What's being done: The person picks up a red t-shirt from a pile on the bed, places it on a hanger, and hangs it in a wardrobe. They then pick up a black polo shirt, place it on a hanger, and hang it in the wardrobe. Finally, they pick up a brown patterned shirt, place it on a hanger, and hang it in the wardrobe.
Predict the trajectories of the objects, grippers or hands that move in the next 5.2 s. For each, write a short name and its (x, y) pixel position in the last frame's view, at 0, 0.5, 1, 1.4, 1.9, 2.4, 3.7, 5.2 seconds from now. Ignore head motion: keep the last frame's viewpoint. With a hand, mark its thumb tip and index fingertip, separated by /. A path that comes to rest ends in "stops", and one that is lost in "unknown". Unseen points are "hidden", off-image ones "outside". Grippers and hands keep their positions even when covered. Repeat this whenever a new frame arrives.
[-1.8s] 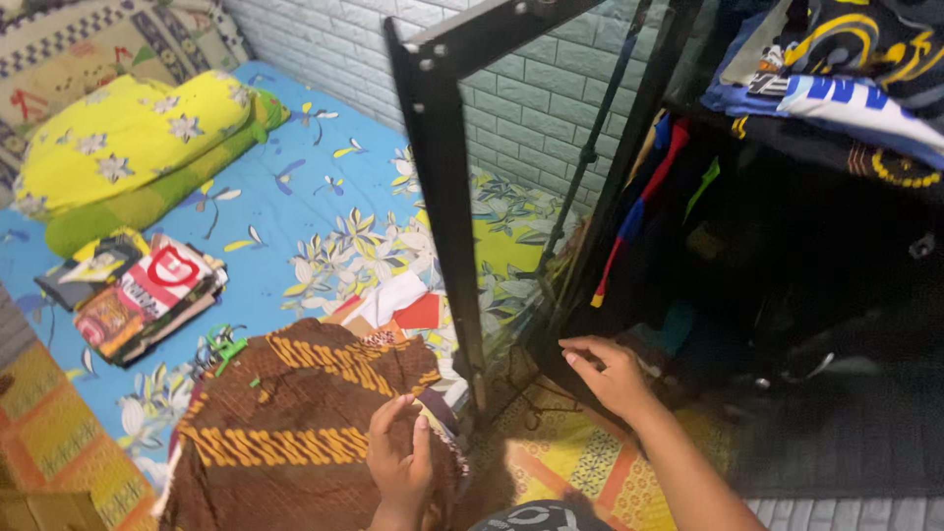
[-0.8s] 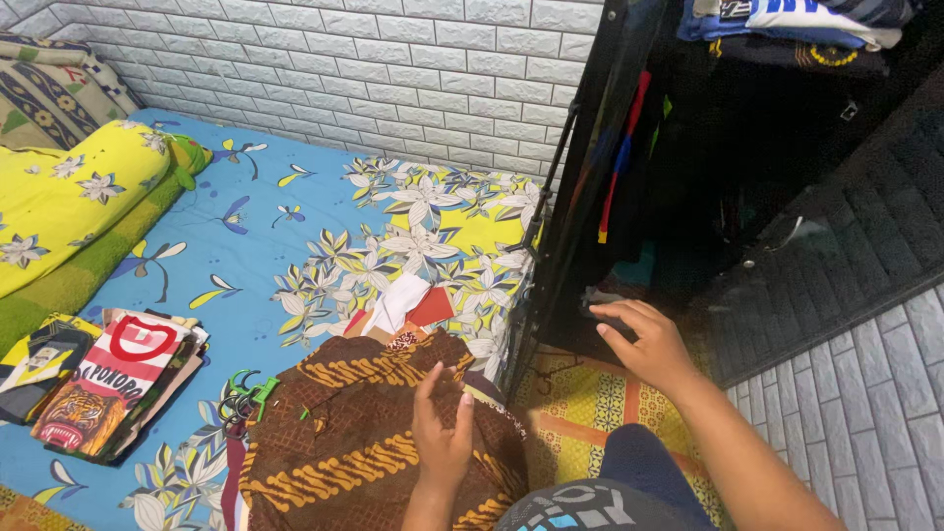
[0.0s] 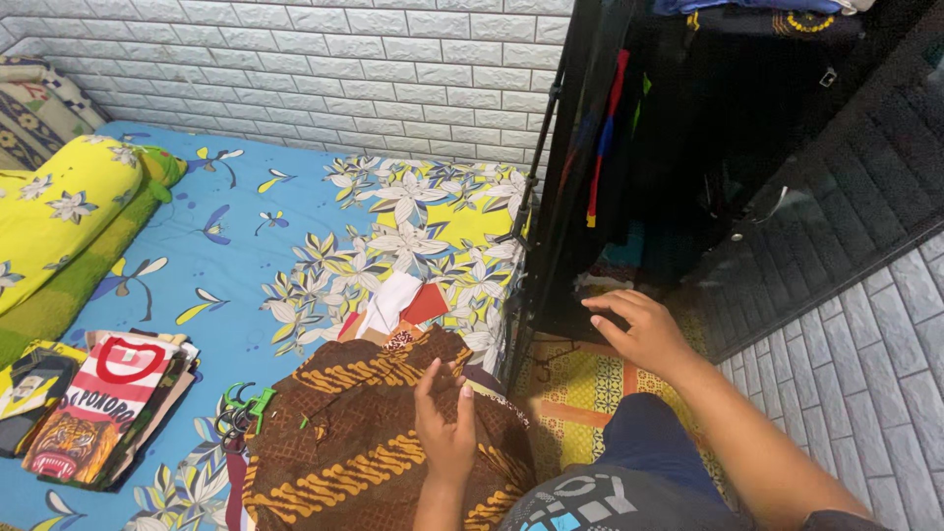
brown batik shirt on a green hanger: (376, 440) (376, 440) (376, 440) (376, 440) (376, 440) (376, 440) (407, 499) (531, 456)
left hand: (464, 389)/(437, 362) (490, 388)/(462, 365) (542, 365)/(529, 355) (551, 351)/(544, 340) (560, 353)/(555, 345) (478, 522)/(441, 528) outside (638, 393)/(620, 374)
right hand: (595, 320)/(588, 301) (603, 286)/(599, 277) (615, 231)/(612, 226) (612, 223)/(612, 217) (601, 284)/(604, 257) (511, 412)/(500, 374) (479, 403)/(475, 381) (746, 318)/(761, 287)

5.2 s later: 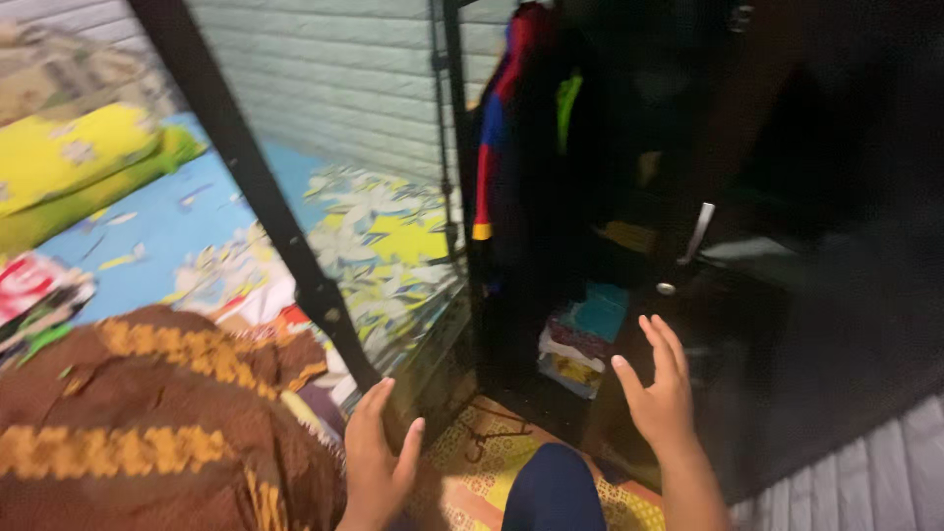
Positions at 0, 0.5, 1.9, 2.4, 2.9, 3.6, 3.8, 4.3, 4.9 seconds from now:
brown batik shirt on a green hanger: (147, 435) (147, 435) (160, 484) (161, 488) (192, 476) (204, 501) (176, 523) stops
left hand: (417, 421)/(387, 381) (272, 490)/(223, 468) outside outside outside outside outside outside (159, 520)/(110, 506)
right hand: (617, 358)/(643, 317) (471, 357)/(478, 311) (333, 423)/(341, 411) (347, 403)/(356, 402) (365, 349)/(368, 349) (389, 412)/(396, 387) (315, 446)/(323, 403) (295, 513)/(285, 460) (219, 508)/(210, 455)

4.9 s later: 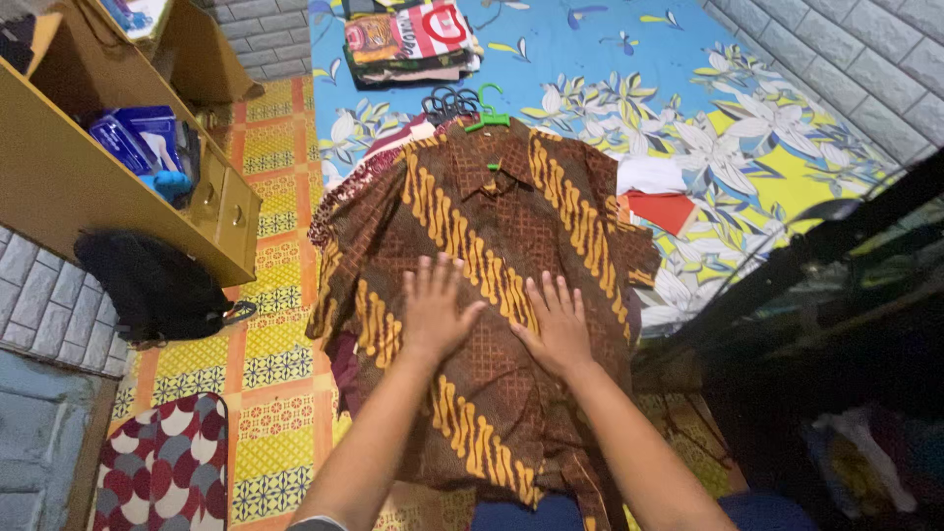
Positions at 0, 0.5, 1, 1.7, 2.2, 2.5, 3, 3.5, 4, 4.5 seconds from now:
left hand: (483, 300)/(458, 258) (416, 214)/(365, 176) (484, 293)/(462, 250) stops
right hand: (514, 323)/(531, 277) (517, 325)/(533, 277) (507, 280)/(522, 231) (502, 318)/(518, 268) (568, 309)/(596, 272) (486, 340)/(491, 290) (560, 274)/(589, 234) (497, 315)/(500, 268) (529, 211)/(549, 171) (493, 222)/(517, 214)

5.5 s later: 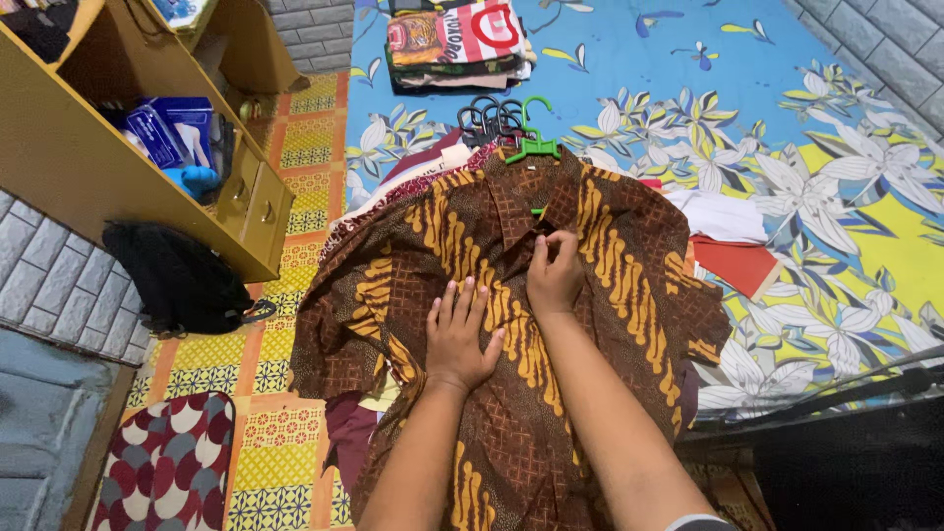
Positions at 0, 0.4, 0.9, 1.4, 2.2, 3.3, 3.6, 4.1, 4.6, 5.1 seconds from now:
right hand: (543, 238)/(551, 240) (544, 246)/(534, 233) (549, 247)/(540, 217) (549, 249)/(539, 234) (545, 241)/(544, 229) (543, 245)/(543, 228) (529, 249)/(540, 230) (538, 242)/(544, 240) (541, 242)/(551, 242) (580, 197)/(610, 164)

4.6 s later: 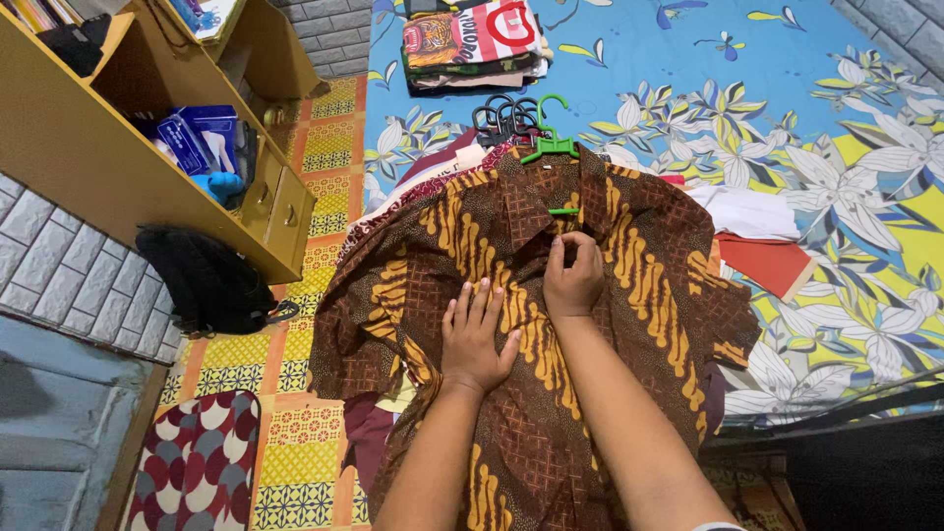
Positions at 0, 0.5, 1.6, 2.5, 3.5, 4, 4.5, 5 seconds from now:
brown batik shirt on a green hanger: (534, 332) (531, 333) (661, 473) outside outside outside outside outside
left hand: (514, 330)/(497, 286) (514, 331)/(496, 286) (582, 483)/(554, 409) outside (783, 495)/(791, 481) (664, 445)/(661, 428) (642, 462)/(643, 440) outside
right hand: (558, 240)/(568, 239) (597, 195)/(628, 161) outside outside outside outside outside outside

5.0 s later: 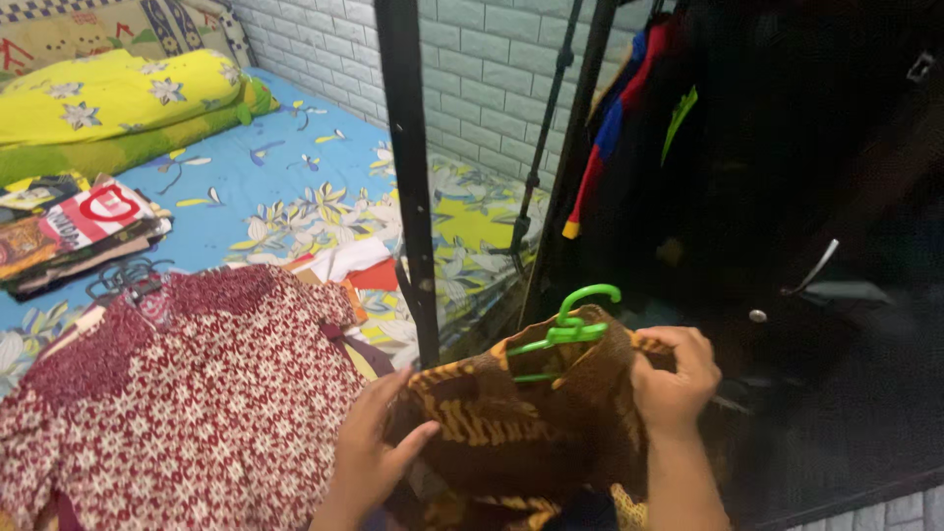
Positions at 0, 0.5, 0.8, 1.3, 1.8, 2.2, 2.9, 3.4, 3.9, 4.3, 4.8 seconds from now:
brown batik shirt on a green hanger: (531, 428) (554, 479) (529, 468) (443, 471) (409, 475) (402, 472) (409, 460) (415, 456) (417, 454) stops
left hand: (430, 422)/(404, 371) (452, 468)/(465, 468) (402, 446)/(421, 456) (283, 473)/(319, 457) (266, 510)/(290, 485) (268, 510)/(285, 481) (298, 502)/(297, 471) (301, 493)/(301, 462) (307, 490)/(305, 458) (308, 489)/(306, 459) (314, 486)/(310, 457)
right hand: (645, 341)/(648, 333) (628, 381)/(644, 375) (601, 378)/(613, 359) (510, 379)/(509, 356) (471, 376)/(469, 358) (472, 375)/(469, 357) (484, 375)/(483, 356) (491, 375)/(491, 356) stops

